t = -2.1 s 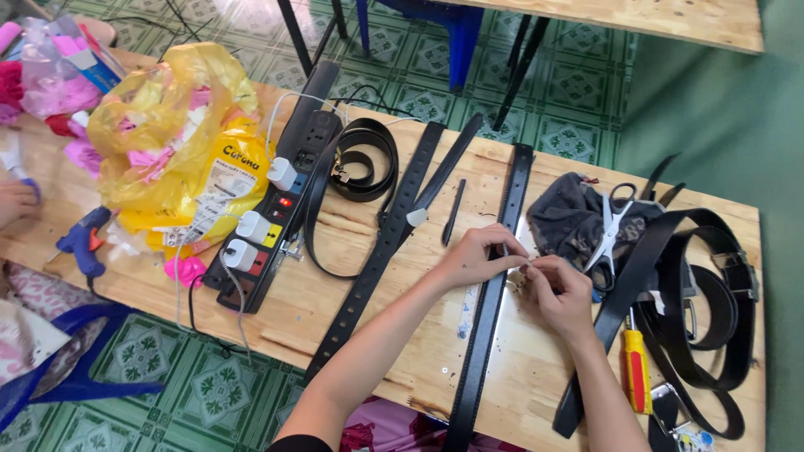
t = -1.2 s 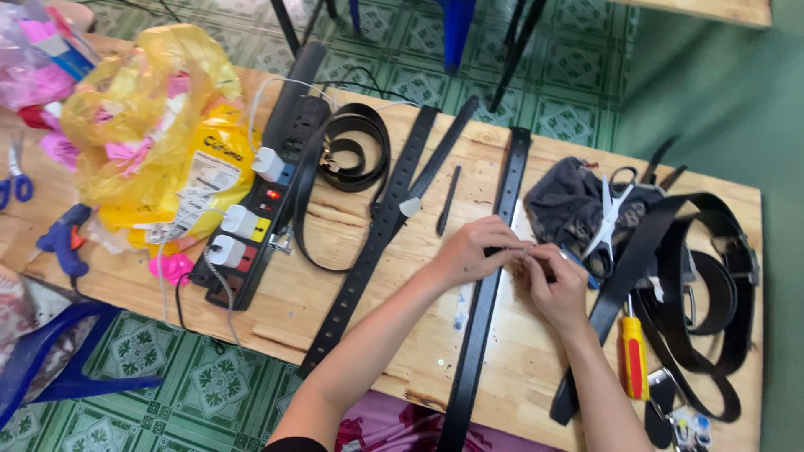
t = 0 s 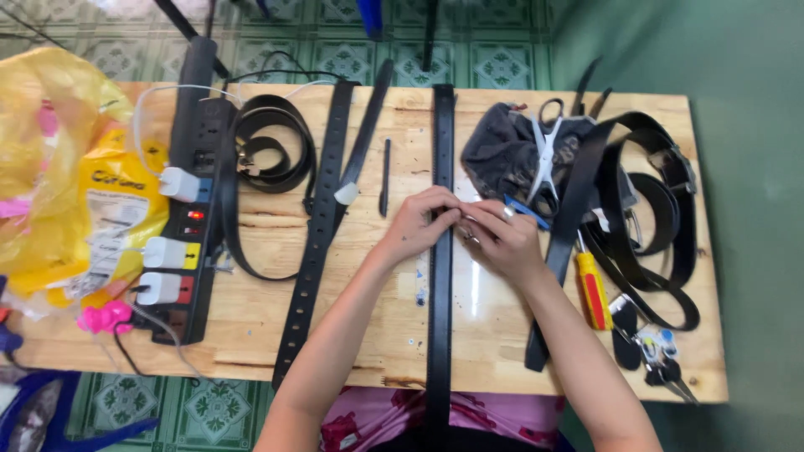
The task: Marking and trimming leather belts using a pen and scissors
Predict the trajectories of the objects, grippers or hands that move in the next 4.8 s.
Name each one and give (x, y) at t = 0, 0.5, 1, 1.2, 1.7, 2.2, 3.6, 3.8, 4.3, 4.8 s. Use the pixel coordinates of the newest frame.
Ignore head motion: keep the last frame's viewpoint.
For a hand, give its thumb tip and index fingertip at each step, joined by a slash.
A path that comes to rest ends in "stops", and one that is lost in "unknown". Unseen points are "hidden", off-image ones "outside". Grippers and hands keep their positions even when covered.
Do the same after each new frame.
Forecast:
black pen: (384, 177) (384, 177) (384, 177) (384, 177) (384, 177) (384, 177) (402, 164) stops
left hand: (461, 206)/(465, 212) (462, 218)/(461, 212) (459, 216)/(458, 214) (458, 216)/(458, 216) (460, 217)/(462, 215) (465, 215)/(465, 210) (423, 175)/(423, 178) (403, 175)/(408, 179) (361, 220)/(364, 218) (358, 230)/(367, 225)
right hand: (461, 215)/(455, 206) (462, 218)/(458, 211) (460, 222)/(458, 211) (460, 220)/(460, 215) (461, 220)/(462, 217) (465, 212)/(466, 213) (461, 222)/(461, 221) (465, 219)/(465, 220) (475, 230)/(472, 230) (475, 233)/(475, 231)

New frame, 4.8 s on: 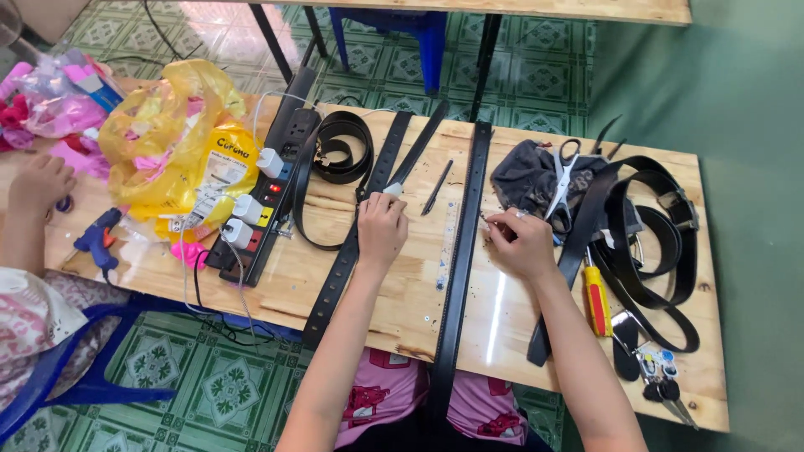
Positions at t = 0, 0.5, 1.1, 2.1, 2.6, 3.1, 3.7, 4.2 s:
black leather belt strap without buckle: (461, 264) (461, 264) (461, 264) (463, 262) (442, 255) (426, 253) (437, 252) (441, 256)
left hand: (397, 211)/(405, 208) (413, 210)/(423, 210) (419, 213)/(429, 215) (479, 239)/(470, 204) (468, 221)/(460, 186) (458, 209)/(453, 183) (463, 213)/(440, 198) (460, 216)/(457, 181)
right hand: (490, 226)/(491, 223) (488, 222)/(487, 219) (485, 219)/(483, 216) (488, 218)/(488, 217) (488, 214)/(489, 213) (516, 203)/(511, 203) (555, 197)/(548, 183) (542, 201)/(558, 180)

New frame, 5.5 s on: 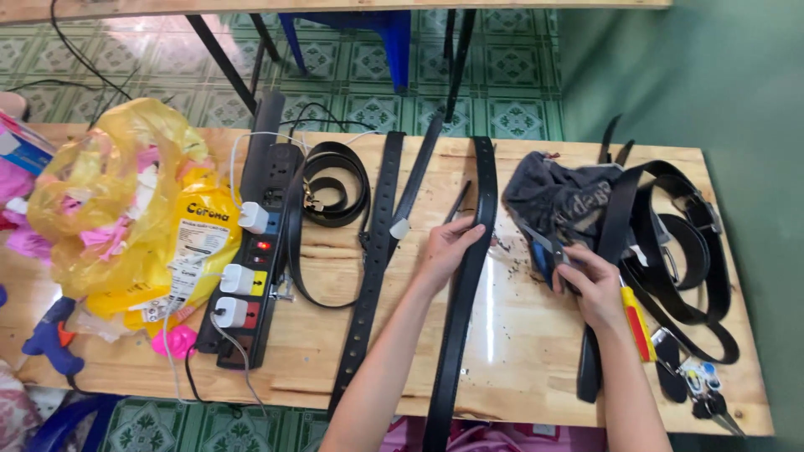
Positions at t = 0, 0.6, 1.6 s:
black leather belt strap without buckle: (466, 286) (464, 281) (480, 301)
black-handled scissors: (557, 251) (563, 252) (574, 239)
left hand: (492, 229)/(490, 218) (486, 231)/(485, 218) (492, 262)/(478, 223)
right hand: (560, 270)/(561, 253) (565, 273)/(567, 252) (583, 258)/(587, 246)

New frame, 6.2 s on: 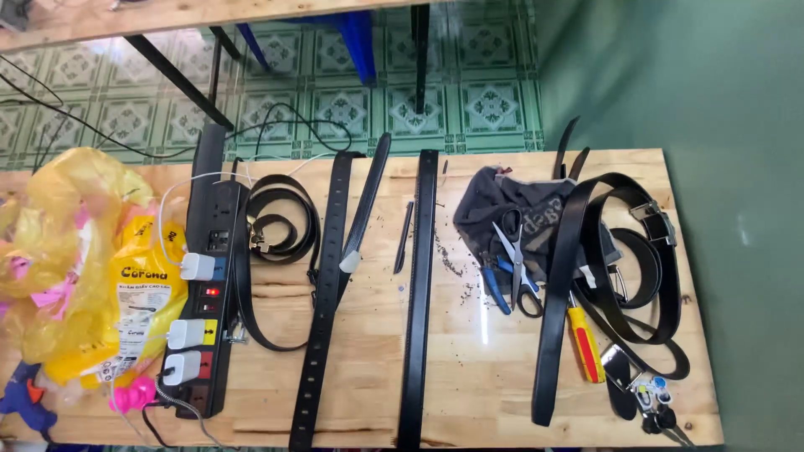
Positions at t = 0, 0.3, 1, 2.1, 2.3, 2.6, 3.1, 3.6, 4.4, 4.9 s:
black-handled scissors: (516, 260) (516, 260) (515, 251) (482, 263) (484, 260) (485, 259) (485, 261) (479, 264) (474, 267) (472, 267)
left hand: (386, 430)/(388, 428) (408, 376)/(410, 374) (423, 260)/(411, 237) (424, 262)/(423, 240) (422, 263)/(421, 240) (422, 266)/(419, 241) (423, 268)/(420, 242) (424, 264)/(424, 243) (432, 268)/(435, 240) (427, 266)/(434, 238)

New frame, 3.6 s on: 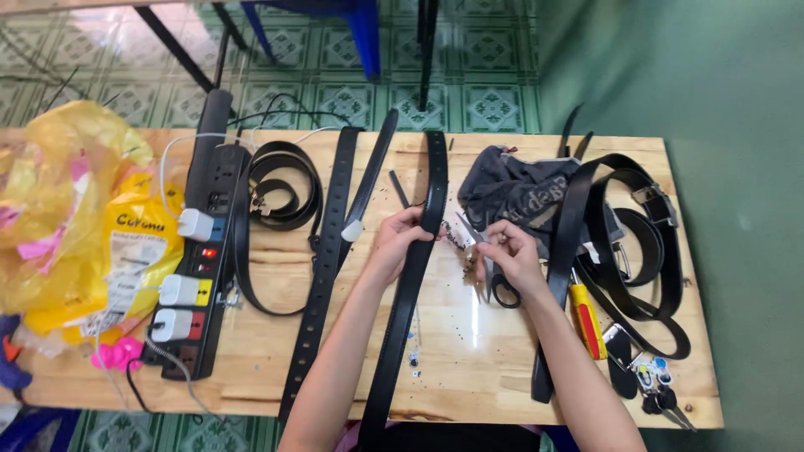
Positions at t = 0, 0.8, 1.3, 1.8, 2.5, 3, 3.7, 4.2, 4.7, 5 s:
right hand: (472, 248)/(478, 240) (472, 251)/(477, 242) (461, 253)/(469, 241) (465, 249)/(472, 239) (476, 246)/(482, 239) (465, 254)/(467, 247) (483, 248)/(476, 242) (474, 261)/(471, 246) (491, 240)/(478, 235) (494, 241)/(477, 236)

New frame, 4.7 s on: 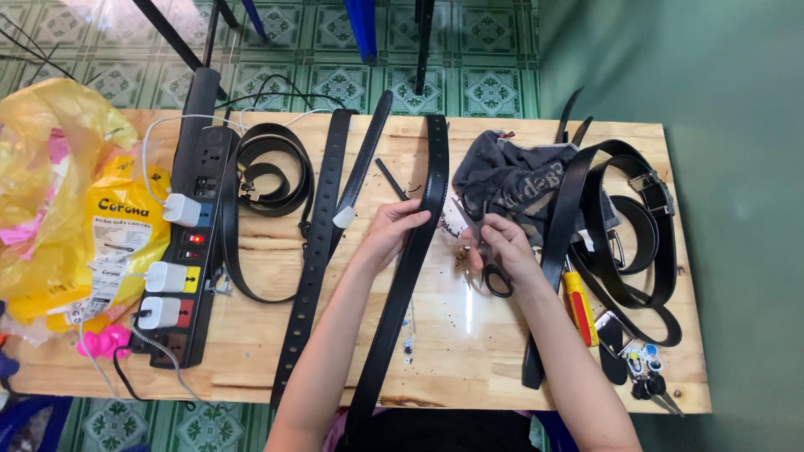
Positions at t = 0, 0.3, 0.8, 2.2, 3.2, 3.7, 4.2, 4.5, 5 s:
black-handled scissors: (482, 245) (478, 237) (485, 234) (475, 234) (476, 234) (478, 229) (478, 232) (474, 228) (467, 230)
left hand: (434, 215)/(436, 202) (432, 217)/(433, 203) (433, 216)/(435, 203) (428, 215)/(431, 202) (432, 214)/(435, 202) (432, 213)/(437, 202) (432, 216)/(436, 204) (424, 195)/(435, 193) (426, 199)/(435, 195)
right hand: (484, 228)/(472, 223) (488, 229)/(471, 224) (493, 229)/(470, 225) (480, 231)/(464, 223) (484, 232)/(463, 216) (483, 223)/(461, 206) (483, 224)/(461, 208) (481, 225)/(459, 211) (473, 229)/(454, 211)

